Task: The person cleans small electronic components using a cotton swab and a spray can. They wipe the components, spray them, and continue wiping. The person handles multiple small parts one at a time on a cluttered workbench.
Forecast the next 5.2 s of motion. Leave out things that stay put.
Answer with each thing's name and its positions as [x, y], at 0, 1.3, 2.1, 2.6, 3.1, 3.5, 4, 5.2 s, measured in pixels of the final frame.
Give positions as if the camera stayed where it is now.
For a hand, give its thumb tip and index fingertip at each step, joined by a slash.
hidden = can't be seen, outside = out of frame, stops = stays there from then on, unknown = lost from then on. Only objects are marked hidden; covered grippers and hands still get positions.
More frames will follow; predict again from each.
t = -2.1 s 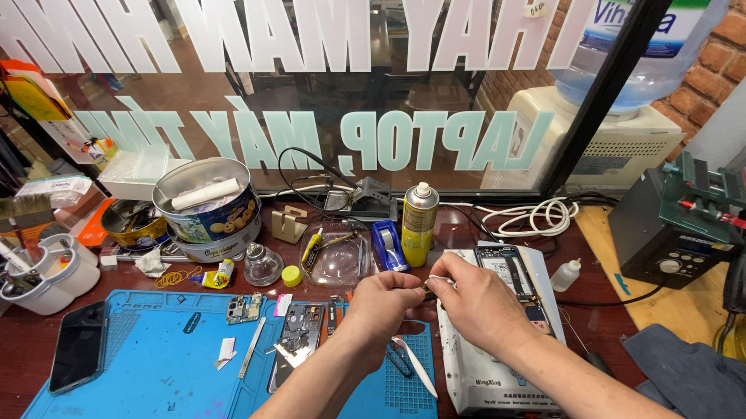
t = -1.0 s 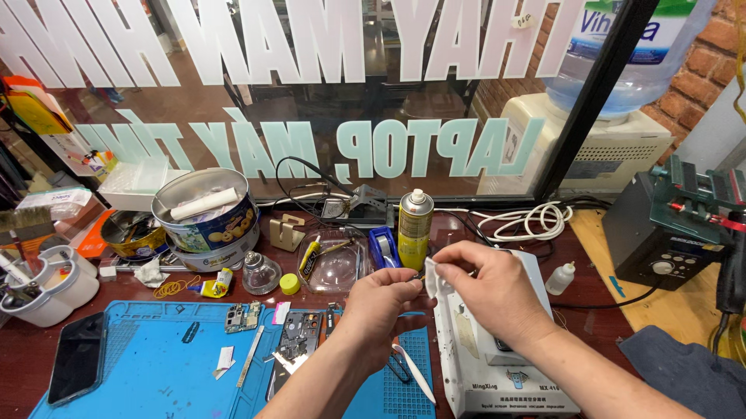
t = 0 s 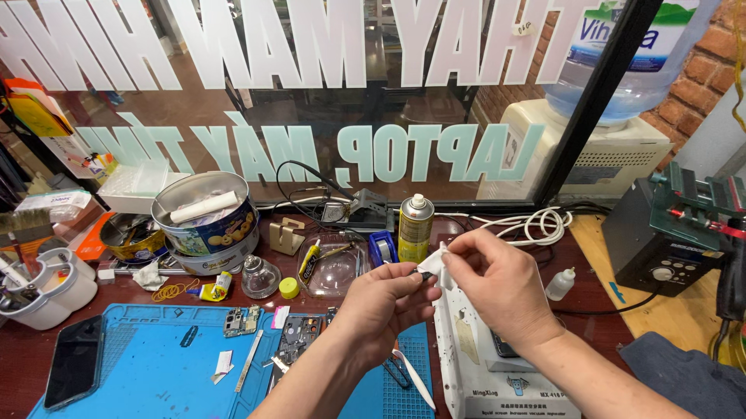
small black phone speaker module: [424, 276] [417, 275] [425, 260] [427, 261] [433, 264] [409, 272] [385, 282] [385, 279]
small white cleaning wipe: [434, 262] hidden [468, 257] [465, 263] [463, 263] [457, 255] [419, 202] [438, 231]
left hand: [417, 275]/[419, 270] [430, 281]/[427, 274] [420, 270]/[416, 253] [419, 273]/[413, 256] [425, 275]/[418, 260] [402, 269]/[405, 249] [377, 270]/[383, 258] [388, 269]/[383, 250]
right hand: [448, 261]/[450, 255] [441, 270]/[440, 267] [477, 249]/[472, 243] [473, 250]/[464, 249] [470, 253]/[460, 248] [461, 248]/[458, 244] [420, 200]/[419, 196] [429, 196]/[426, 190]

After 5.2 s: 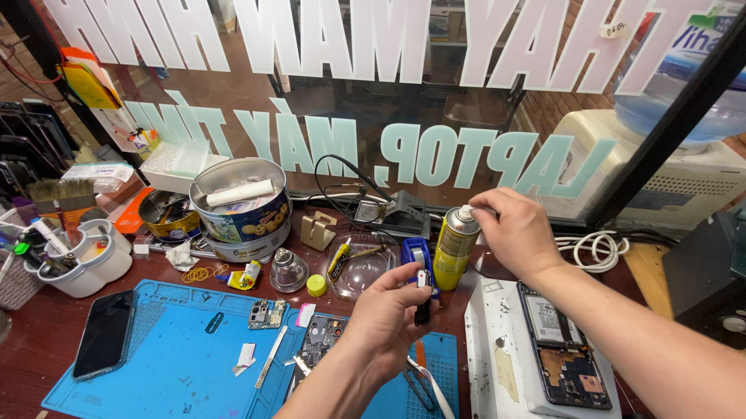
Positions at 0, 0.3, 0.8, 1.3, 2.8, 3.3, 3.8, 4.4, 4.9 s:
small black phone speaker module: [422, 298] [444, 290] [482, 325] [483, 356] [478, 338] [504, 338] [522, 337] [521, 351] [507, 329]
small white cleaning wipe: [486, 252] [493, 265] [478, 293] [484, 316] [502, 313] [587, 329] [546, 310] [524, 320] [523, 308]
left hand: [428, 289]/[422, 265] [447, 283]/[440, 260] [487, 310]/[479, 278] [493, 339]/[486, 317] [483, 342]/[463, 290] [508, 331]/[490, 303] [519, 327]/[518, 298] [522, 337]/[522, 309] [506, 317]/[499, 291]
right hand: [480, 211]/[476, 205] [496, 256]/[492, 253] [488, 292]/[481, 287] [482, 313]/[488, 309] [498, 298]/[498, 299] [589, 318]/[582, 313] [537, 304]/[526, 299] [520, 312]/[514, 307] [533, 301]/[519, 294]

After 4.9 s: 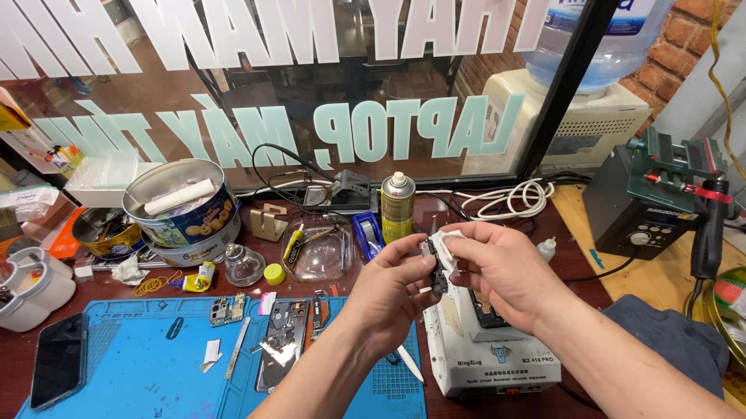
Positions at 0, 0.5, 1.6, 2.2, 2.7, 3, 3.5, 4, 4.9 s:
small black phone speaker module: [435, 269] [432, 276] [414, 268] [419, 259] [455, 235] [454, 248] [436, 284] [338, 374] [337, 376]
small white cleaning wipe: [445, 248] [441, 256] [481, 230] [561, 307] [521, 240] [476, 211] [435, 247] [430, 279] hidden
left hand: [430, 257]/[427, 239] [429, 263]/[431, 246] [401, 264]/[397, 247] [409, 258]/[413, 252] [440, 244]/[440, 231] [438, 245]/[434, 233] [424, 273]/[426, 262] [335, 365]/[333, 353] [310, 323]/[306, 319]
right hand: [451, 240]/[442, 237] [436, 253]/[431, 248] [493, 219]/[482, 214] [533, 295]/[530, 302] [503, 233]/[495, 220] [463, 221]/[463, 210] [425, 250]/[433, 255] [418, 268]/[415, 271] [385, 313]/[391, 301]

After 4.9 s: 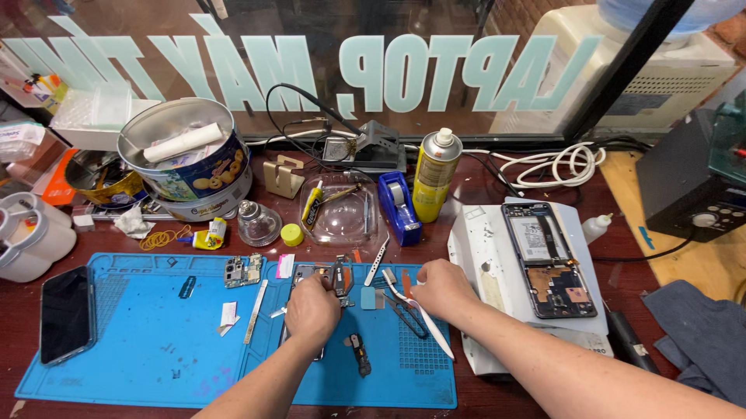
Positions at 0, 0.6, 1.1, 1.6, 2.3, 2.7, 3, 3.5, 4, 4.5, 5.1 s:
white toothbrush: [428, 321] [428, 321] [428, 321] [428, 321] [433, 313] [416, 280] [490, 156] [485, 150] hidden hidden [494, 199]
small circuit board with black flex cable: [339, 279] [347, 274] [358, 270] [325, 258] [301, 241] [321, 228] [358, 199] [359, 184] [369, 178] [370, 192] [429, 200]
silver perforated tweezers: [377, 262] [377, 262] [385, 273] [403, 260] [425, 284] [438, 300] stops
left hand: [332, 294]/[327, 290] [338, 302]/[333, 298] [354, 298]/[346, 294] [353, 259]/[354, 266] [329, 230]/[335, 238] [345, 218]/[352, 225] [387, 193]/[391, 200] [398, 192]/[397, 195] [408, 187]/[400, 190] [397, 187]/[398, 197] [422, 190]/[431, 198]
right hand: [415, 290]/[421, 277] [407, 282]/[412, 279] [381, 257]/[395, 258] [400, 253]/[404, 247] [408, 294]/[414, 282] [397, 266]/[405, 267] [481, 153]/[467, 140] [464, 147]/[454, 128] [474, 160]/[449, 132] [474, 162]/[450, 133] [488, 213]/[457, 158]

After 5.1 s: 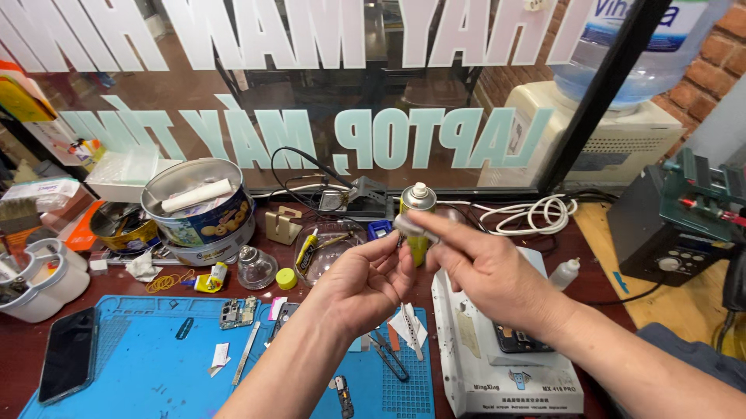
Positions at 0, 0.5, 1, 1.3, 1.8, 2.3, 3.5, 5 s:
white toothbrush: [443, 241] [463, 251] [455, 247] [445, 261] [450, 237] [467, 226] [454, 248] [479, 213]
small circuit board with black flex cable: [397, 242] [415, 248] [408, 250] [403, 255] [404, 248] [409, 244] [410, 248] [399, 260]
left hand: [393, 234]/[402, 241] [411, 242]/[421, 251] [405, 244]/[413, 248] [399, 245]/[408, 250] [400, 242]/[412, 248] [403, 238]/[413, 246] [405, 243]/[413, 249] [395, 256]/[404, 262]
right hand: [443, 253]/[417, 207] [466, 257]/[436, 214] [452, 259]/[426, 217] [448, 264]/[425, 225] [451, 251]/[428, 213] [457, 245]/[439, 205] [452, 257]/[427, 221] [470, 222]/[459, 193]

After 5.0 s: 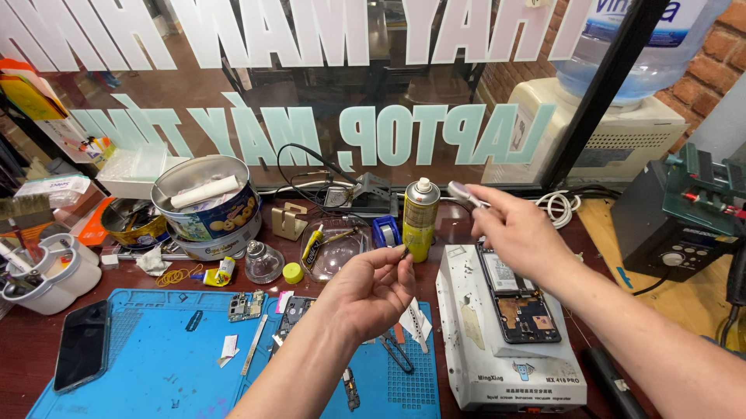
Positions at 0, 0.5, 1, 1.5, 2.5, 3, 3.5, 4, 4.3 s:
white toothbrush: [484, 206] [453, 195] [452, 197] [453, 199] [438, 249] [464, 243] [469, 249] [474, 236] [454, 303]
small circuit board with black flex cable: [404, 253] [363, 246] [368, 248] [373, 251] hidden hidden hidden hidden [388, 245]
left hand: [401, 248]/[409, 254] [358, 248]/[364, 258] [369, 244]/[372, 255] [375, 244]/[378, 256] [404, 232]/[415, 241] [428, 230]/[441, 237] [430, 230]/[442, 239] [430, 226]/[441, 236] [385, 231]/[390, 242]
right hand: [475, 216]/[464, 187] [437, 187]/[430, 175] [437, 192]/[427, 178] [438, 194]/[428, 179] [440, 252]/[415, 216] [475, 253]/[447, 213] [475, 254]/[446, 212] [484, 244]/[463, 203] [429, 267]/[427, 273]

